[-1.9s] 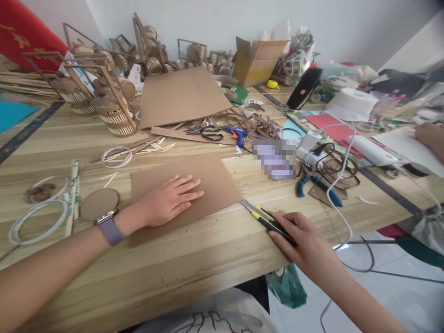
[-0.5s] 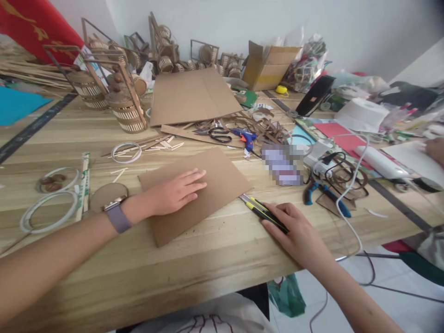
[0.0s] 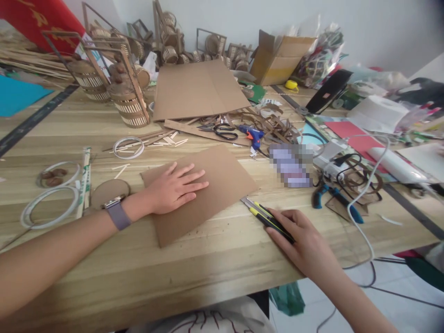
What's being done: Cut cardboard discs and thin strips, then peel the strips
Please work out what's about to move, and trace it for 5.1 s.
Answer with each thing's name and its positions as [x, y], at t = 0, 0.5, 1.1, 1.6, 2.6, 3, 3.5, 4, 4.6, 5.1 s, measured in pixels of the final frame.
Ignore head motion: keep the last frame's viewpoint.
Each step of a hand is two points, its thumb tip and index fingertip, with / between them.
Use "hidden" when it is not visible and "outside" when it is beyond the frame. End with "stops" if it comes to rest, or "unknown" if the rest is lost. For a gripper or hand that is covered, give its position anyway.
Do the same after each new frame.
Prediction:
rectangular cardboard sheet: [200, 191] [200, 191] [200, 191] [201, 189] [204, 187] [205, 188] [206, 187] [207, 189] [208, 198] [210, 188]
yellow and black utility knife: [269, 220] [263, 226] [244, 238] [237, 245] [213, 257] [210, 259] [198, 273] [223, 261] [235, 257] [250, 258]
right hand: [270, 227]/[266, 210] [265, 235]/[260, 215] [250, 248]/[243, 227] [242, 256]/[238, 231] [220, 269]/[214, 240] [216, 270]/[211, 243] [209, 278]/[201, 253] [234, 277]/[225, 247] [240, 266]/[231, 239] [258, 272]/[247, 242]

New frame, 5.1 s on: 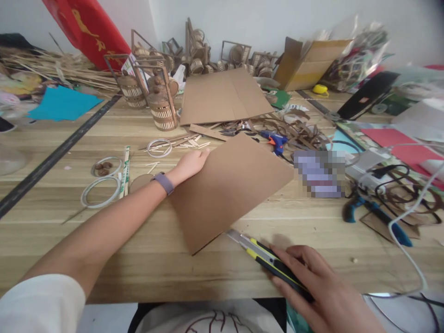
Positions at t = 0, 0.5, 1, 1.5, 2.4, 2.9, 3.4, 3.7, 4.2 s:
rectangular cardboard sheet: [229, 190] [228, 186] [231, 184] [234, 187] [236, 178] [212, 158] [222, 233] [215, 242] [222, 206]
yellow and black utility knife: [269, 262] [274, 254] [250, 275] [245, 271] [244, 261] [246, 203] [243, 150] [252, 153] [238, 193]
thin cardboard strip: hidden hidden hidden hidden [234, 221] [236, 215] [230, 175] [226, 156] [239, 159]
left hand: [208, 148]/[207, 162] [208, 148]/[209, 159] [211, 148]/[208, 161] [214, 151]/[208, 162] [212, 147]/[210, 151] [192, 125]/[202, 135] [202, 163]/[202, 179] [219, 183]/[213, 192] [214, 162]/[215, 162]
right hand: [278, 276]/[267, 246] [276, 264]/[271, 234] [255, 282]/[246, 254] [255, 282]/[242, 254] [253, 267]/[241, 245] [255, 210]/[247, 202] [245, 159]/[244, 152] [255, 165]/[248, 154] [252, 201]/[230, 188]

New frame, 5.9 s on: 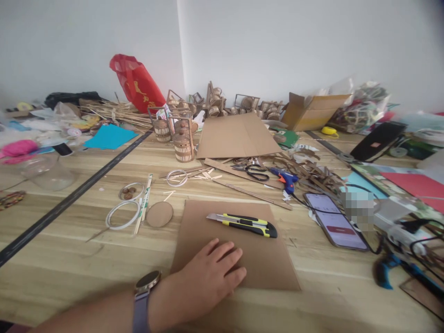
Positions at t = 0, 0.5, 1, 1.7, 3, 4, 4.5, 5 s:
wide cardboard strip: [238, 173] [238, 173] [238, 173] [236, 170] [235, 261] [232, 253] stops
left hand: [237, 285]/[243, 272] [234, 282]/[243, 272] [236, 280]/[242, 271] [239, 277]/[242, 270] [192, 271]/[198, 265] [179, 254]/[191, 253] [173, 258]/[185, 252] [173, 258]/[183, 253]

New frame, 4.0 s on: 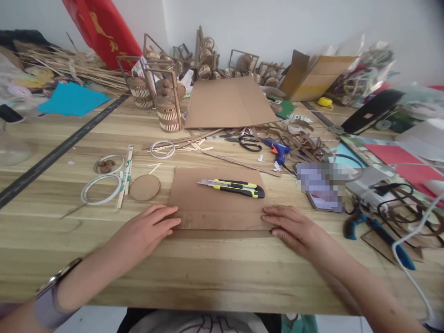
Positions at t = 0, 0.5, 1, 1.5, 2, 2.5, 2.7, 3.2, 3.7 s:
left hand: [168, 225]/[181, 223] [163, 229]/[175, 222] [162, 229]/[173, 223] [161, 229]/[173, 222] [161, 227]/[174, 222] [157, 224]/[175, 226] [156, 223]/[176, 225] [160, 227]/[175, 227] [161, 226]/[178, 227]

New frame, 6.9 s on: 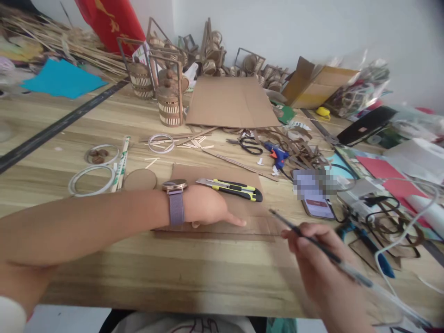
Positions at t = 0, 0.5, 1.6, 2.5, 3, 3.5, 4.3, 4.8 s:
black and clear pen: [319, 247] [281, 268] [331, 269] [204, 263] [196, 264] [202, 265] [212, 273] [191, 265]
left hand: [199, 217]/[239, 226] [207, 215]/[244, 224] [219, 218]/[240, 222] unknown
right hand: [296, 234]/[298, 234] [245, 246]/[236, 245] [287, 243]/[279, 242] [177, 249]/[169, 246] [170, 247]/[161, 243] [178, 245]/[171, 244] [188, 250]/[186, 249] [171, 243]/[167, 245]

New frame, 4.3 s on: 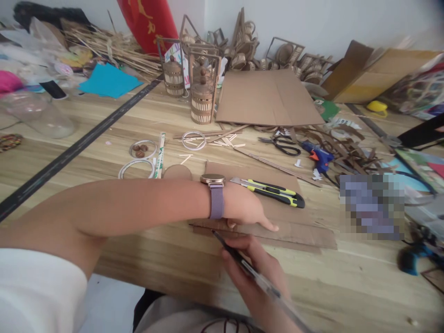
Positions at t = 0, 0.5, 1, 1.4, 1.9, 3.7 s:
black and clear pen: [258, 279] [235, 267] [320, 275] [423, 295] [350, 272] outside
right hand: [228, 251]/[227, 249] [212, 241]/[209, 243] [274, 249]/[273, 255] [380, 269]/[379, 273] [324, 246]/[310, 244] [369, 260]/[352, 265]

